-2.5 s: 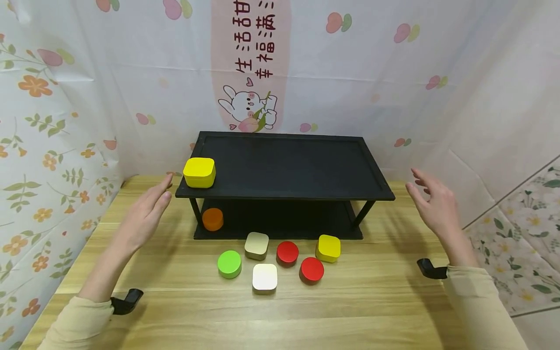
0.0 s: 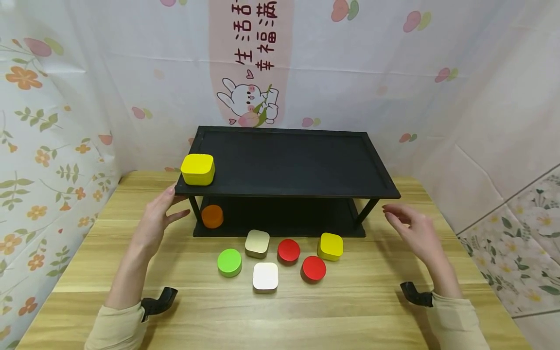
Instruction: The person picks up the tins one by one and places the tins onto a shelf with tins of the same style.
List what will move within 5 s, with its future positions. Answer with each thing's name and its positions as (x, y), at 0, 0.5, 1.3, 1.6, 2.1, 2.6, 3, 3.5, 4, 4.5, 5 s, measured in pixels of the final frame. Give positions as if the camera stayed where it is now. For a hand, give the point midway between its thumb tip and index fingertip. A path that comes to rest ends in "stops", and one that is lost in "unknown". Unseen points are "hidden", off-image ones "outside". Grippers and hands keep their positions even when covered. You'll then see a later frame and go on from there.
right hand: (388, 211) (377, 217) (359, 226) (352, 229) (342, 236) (339, 241) (337, 244) (335, 247) stops

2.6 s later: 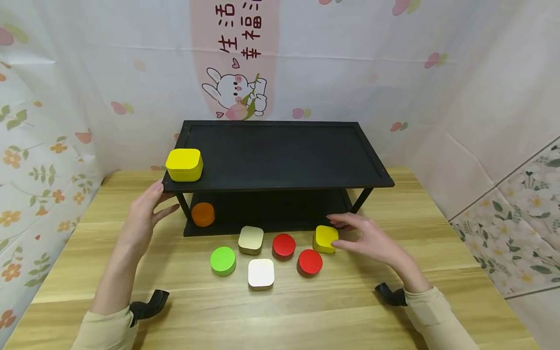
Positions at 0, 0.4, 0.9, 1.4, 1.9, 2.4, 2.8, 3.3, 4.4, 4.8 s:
yellow square tin: (326, 239) (326, 239) (326, 239) (326, 238) (326, 239) (326, 238) (326, 237) (326, 235) (316, 233) (305, 228)
right hand: (334, 233) (332, 237) (330, 240) (328, 241) (328, 242) (329, 240) (328, 239) (329, 236) (318, 235) (307, 230)

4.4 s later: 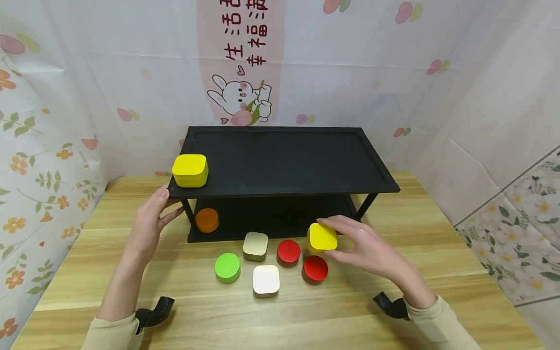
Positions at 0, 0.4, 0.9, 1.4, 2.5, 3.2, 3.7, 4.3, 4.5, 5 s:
yellow square tin: (322, 238) (310, 233) (299, 224) (288, 207) (261, 176) (248, 170) stops
right hand: (324, 240) (313, 235) (302, 226) (290, 209) (263, 177) (250, 170) (246, 167) stops

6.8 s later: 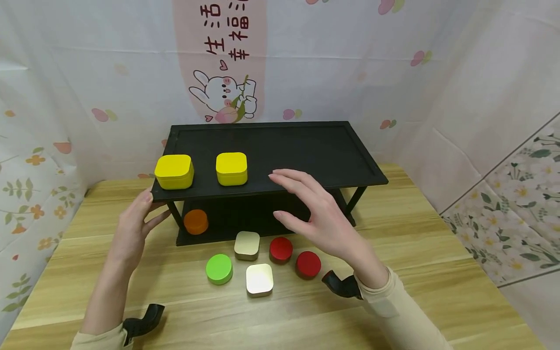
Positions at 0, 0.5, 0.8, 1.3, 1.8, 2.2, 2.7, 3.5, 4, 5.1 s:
right hand: (276, 198) (274, 219) (269, 231) (262, 249) (258, 260) (255, 267) (255, 273) (256, 279) stops

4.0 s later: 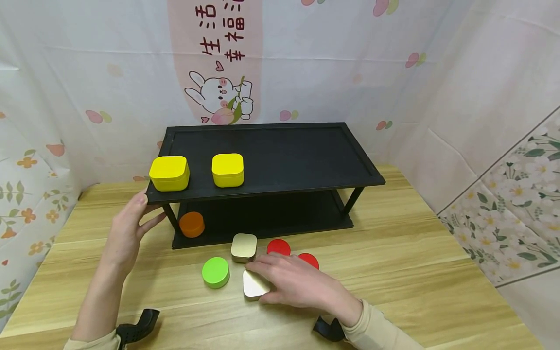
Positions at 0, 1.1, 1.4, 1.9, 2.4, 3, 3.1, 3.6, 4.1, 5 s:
gold square tin: (256, 284) (257, 283) (257, 280) (261, 273) (263, 266) (268, 257) (270, 255) (277, 240) (282, 223) (288, 190)
right hand: (255, 286) (254, 283) (255, 280) (258, 274) (261, 268) (265, 258) (267, 256) (276, 241) (282, 224) (287, 191)

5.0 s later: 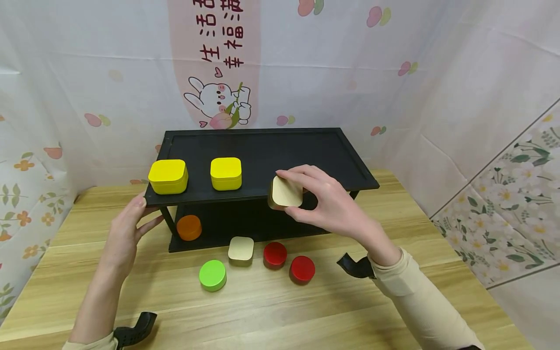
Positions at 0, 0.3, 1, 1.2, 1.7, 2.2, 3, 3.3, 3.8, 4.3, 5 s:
gold square tin: (285, 193) (285, 187) (283, 175) (282, 172) stops
right hand: (285, 194) (284, 188) (281, 174) (280, 171) (279, 169) (278, 168) (277, 169) (277, 170) (277, 167) (284, 166) (293, 172)

